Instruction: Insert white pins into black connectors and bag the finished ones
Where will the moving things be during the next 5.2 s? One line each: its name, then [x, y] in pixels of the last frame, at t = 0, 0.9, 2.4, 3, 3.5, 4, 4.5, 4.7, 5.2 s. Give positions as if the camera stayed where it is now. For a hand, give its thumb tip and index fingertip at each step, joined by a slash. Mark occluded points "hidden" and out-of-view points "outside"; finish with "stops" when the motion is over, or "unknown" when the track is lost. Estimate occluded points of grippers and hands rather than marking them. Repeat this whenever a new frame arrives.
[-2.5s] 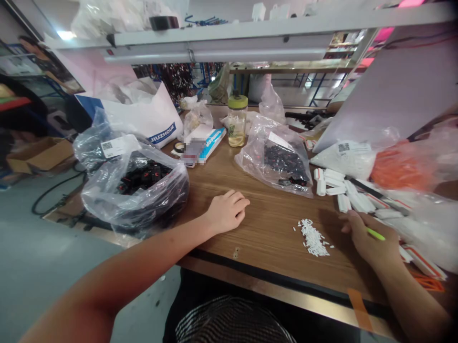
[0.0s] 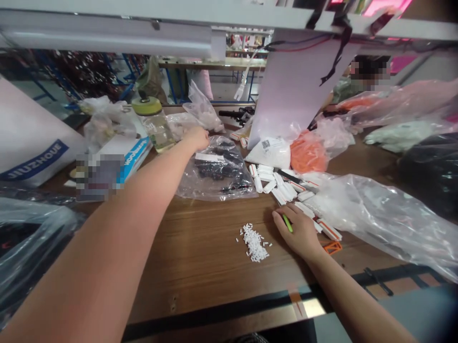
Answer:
black connector: hidden [197, 248] [218, 264] [220, 267] [219, 266] [218, 266] [218, 266] [217, 267] [222, 267]
clear bag of black connectors: [215, 167] [209, 157] stops
left hand: [213, 138]/[203, 139] [213, 120]/[210, 112] [219, 274]/[223, 266] [217, 274]/[217, 271] stops
right hand: [274, 213]/[273, 215] [273, 214]/[272, 216] [272, 245]/[272, 252] [223, 270]/[221, 276] [224, 273]/[220, 276] [225, 269]/[225, 276] [224, 273]/[218, 272] [221, 278]/[219, 275] [269, 243]/[269, 247]

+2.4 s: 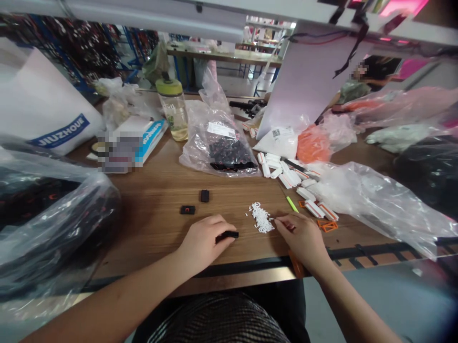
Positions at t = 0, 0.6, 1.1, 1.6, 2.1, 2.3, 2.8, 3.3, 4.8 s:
left hand: [231, 238]/[235, 233] [229, 239]/[229, 237] stops
right hand: [277, 220]/[276, 227] [237, 234]/[235, 239] [238, 236]/[233, 239] [237, 235]/[236, 241] [237, 236]/[231, 236] [234, 240]/[231, 239] [275, 218]/[274, 223] [278, 218]/[276, 222] [236, 240]/[233, 245]

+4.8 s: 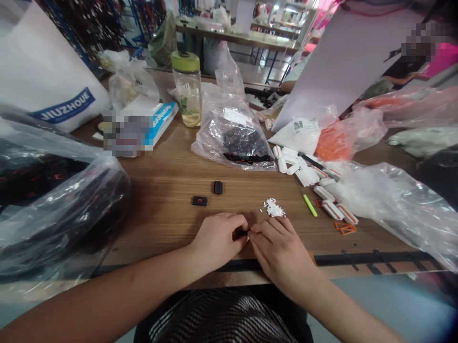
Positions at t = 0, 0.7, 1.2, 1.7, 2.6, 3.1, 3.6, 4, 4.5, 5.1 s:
black connector: [218, 188] [227, 188] [237, 208] [242, 217] stops
left hand: [242, 237]/[243, 235] [234, 214]/[236, 217] [233, 211]/[237, 207] [239, 219]/[241, 217] [240, 220]/[241, 219] stops
right hand: [253, 237]/[248, 241] [224, 193]/[218, 189] [246, 210]/[243, 207] [285, 211]/[280, 213] [298, 210]/[291, 212] [294, 211]/[290, 215] [295, 207]/[290, 210] [292, 208]/[291, 213] [251, 218]/[252, 222] [249, 216]/[251, 223]

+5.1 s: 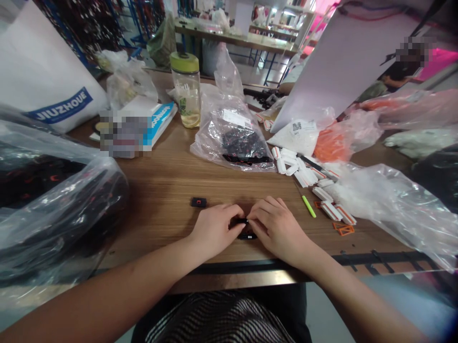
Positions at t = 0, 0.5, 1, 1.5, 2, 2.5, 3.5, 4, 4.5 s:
black connector: [198, 202] [198, 202] [198, 202] [198, 202] [199, 202] [211, 200] [219, 201] stops
left hand: [240, 224]/[239, 220] [240, 225]/[240, 220] [239, 226]/[239, 223] [220, 196]/[224, 195] [198, 203]/[203, 195] [210, 203]/[213, 200] [239, 227]/[239, 226] stops
right hand: [249, 217]/[251, 224] [250, 222]/[247, 225] [273, 211]/[265, 212] [287, 206]/[287, 212] [292, 208]/[289, 209] [291, 206]/[289, 212] [248, 221]/[249, 227] [247, 221]/[249, 228] [251, 225]/[250, 231]

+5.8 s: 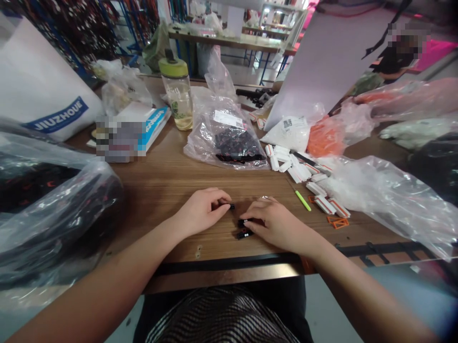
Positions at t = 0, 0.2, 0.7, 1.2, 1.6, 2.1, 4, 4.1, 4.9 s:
black connector: [226, 206] [231, 211] [233, 212] [234, 212] [238, 218] stops
left hand: [226, 206]/[230, 205] [231, 210]/[235, 211] [233, 214]/[240, 210] [230, 215]/[236, 211] [236, 218]/[239, 215] [234, 220]/[237, 215] stops
right hand: [244, 220]/[237, 221] [247, 227]/[236, 225] [273, 218]/[266, 217] [255, 228]/[248, 228] [290, 208]/[286, 212] [282, 210]/[280, 214] [282, 204]/[280, 210] stops

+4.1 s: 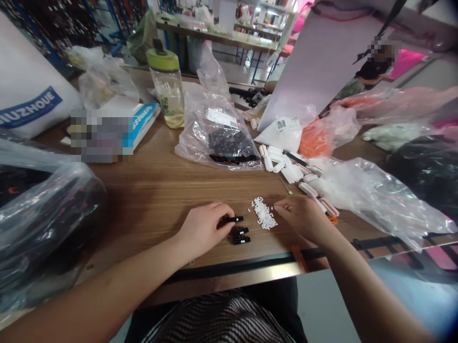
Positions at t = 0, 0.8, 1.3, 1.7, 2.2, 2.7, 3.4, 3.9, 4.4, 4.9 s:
left hand: [229, 222]/[229, 220] [229, 223]/[229, 220] [229, 223]/[229, 220] [228, 223]/[229, 220] [228, 223]/[229, 220] [229, 223]/[229, 219] [213, 173]/[219, 174] [246, 155]/[238, 142] [243, 155]/[239, 149] [239, 152]/[240, 145]
right hand: [277, 206]/[274, 211] [277, 204]/[275, 209] [281, 201]/[276, 202] [281, 203]/[277, 204] [238, 217]/[238, 221] [238, 219]/[240, 225] [276, 183]/[271, 184] [272, 184]/[267, 186] [272, 184]/[267, 185] [275, 182]/[269, 183]

